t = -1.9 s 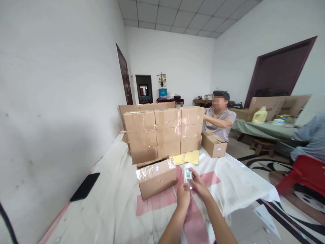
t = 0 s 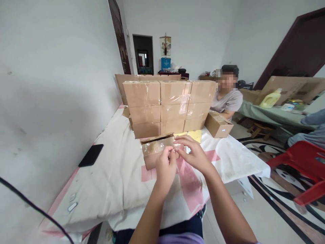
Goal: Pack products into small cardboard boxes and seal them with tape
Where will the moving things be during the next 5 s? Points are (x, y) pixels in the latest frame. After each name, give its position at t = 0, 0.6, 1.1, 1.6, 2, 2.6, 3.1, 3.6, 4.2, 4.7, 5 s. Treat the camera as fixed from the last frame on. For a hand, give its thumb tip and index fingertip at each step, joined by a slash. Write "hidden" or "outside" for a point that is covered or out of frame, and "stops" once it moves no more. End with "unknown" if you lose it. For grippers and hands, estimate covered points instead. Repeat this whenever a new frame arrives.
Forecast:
small taped cardboard box: (155, 152) (160, 151) (163, 150) (165, 151) (165, 150) (162, 154) (160, 153) (157, 156) (157, 153) (159, 153) (164, 152)
strip of clear tape: (176, 148) (154, 143) (154, 142) (154, 140) hidden hidden hidden hidden hidden hidden hidden
left hand: (174, 150)/(176, 152) (143, 147)/(144, 136) (151, 148)/(149, 145) (149, 147)/(149, 144) (155, 142)/(155, 140) (162, 140)/(161, 144) (161, 137)/(160, 142) (163, 138)/(162, 143) (163, 138)/(161, 140) (162, 138)/(160, 141) (160, 141)/(159, 144)
right hand: (175, 148)/(173, 145) (162, 141)/(165, 146) (162, 140)/(163, 141) (162, 137)/(162, 135) (165, 140)/(163, 138) (167, 143)/(165, 141) (168, 143)/(165, 141) (170, 148)/(166, 143) (172, 146)/(166, 139) (168, 149)/(165, 141) (175, 141)/(173, 135)

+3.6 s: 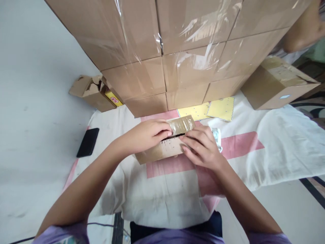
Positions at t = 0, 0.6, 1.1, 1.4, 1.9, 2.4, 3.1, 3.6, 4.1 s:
small taped cardboard box: (166, 142) (166, 139) (168, 141) (176, 141) (169, 139) (171, 142) (200, 158) (321, 121) hidden
left hand: (171, 132)/(171, 138) (170, 128)/(169, 130) (169, 130)/(166, 134) (167, 136)/(165, 138) (172, 154)/(170, 143) (172, 150)/(172, 140) (159, 181)/(165, 187) (149, 149)/(152, 149) (98, 133)/(98, 132)
right hand: (185, 146)/(178, 142) (188, 147)/(178, 139) (181, 148)/(175, 136) (194, 137)/(191, 127) (196, 138)/(187, 139) (192, 144)/(195, 124) (248, 188)/(248, 143) (306, 125)/outside (198, 98)/(196, 94)

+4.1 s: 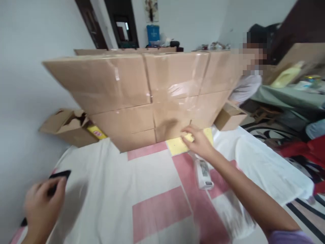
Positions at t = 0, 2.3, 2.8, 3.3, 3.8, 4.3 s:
small cardboard box with notched flaps: (69, 129) hidden (161, 178) (160, 174) (158, 175) (154, 177)
yellow snack box: (96, 132) outside (162, 157) (155, 176) (154, 172) (153, 176)
right hand: (183, 136)/(180, 132) outside (172, 171)/(174, 152) (169, 158)/(167, 160) (172, 172)/(172, 170) (172, 186)/(172, 173)

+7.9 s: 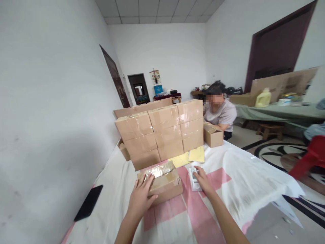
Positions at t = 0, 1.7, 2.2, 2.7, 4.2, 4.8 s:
small cardboard box with notched flaps: (162, 182) (152, 181) stops
white tape dispenser: (194, 178) (193, 177) (192, 178) (193, 178) (187, 178) (187, 178)
strip of clear tape: hidden hidden hidden hidden (187, 197) (162, 196)
right hand: (194, 173)/(193, 168) (198, 174)/(193, 168) (198, 174)/(193, 168) (198, 174)/(193, 169) (193, 184)/(190, 183) (165, 198)/(164, 195)

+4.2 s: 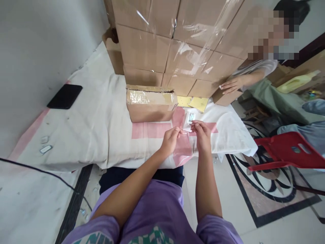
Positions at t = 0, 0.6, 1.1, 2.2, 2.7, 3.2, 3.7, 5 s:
strip of clear tape: (186, 131) (161, 121) (161, 118) (150, 90) (151, 93) (152, 93) (150, 94) (150, 91)
left hand: (179, 126)/(183, 136) (156, 119)/(162, 126) (155, 120)/(158, 127) (150, 105)/(148, 89) (150, 106)/(148, 92) (150, 106)/(150, 97) stops
right hand: (196, 124)/(192, 122) (164, 124)/(163, 121) (165, 115)/(164, 119) (153, 91)/(156, 94) (154, 94)/(157, 96) (153, 92)/(157, 95) (152, 95)/(156, 98) (155, 88)/(158, 89)

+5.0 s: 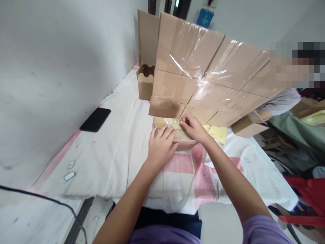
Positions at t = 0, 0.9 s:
left hand: (176, 141)/(177, 132) (180, 143)/(184, 138)
right hand: (182, 122)/(184, 124) (193, 143)/(199, 123)

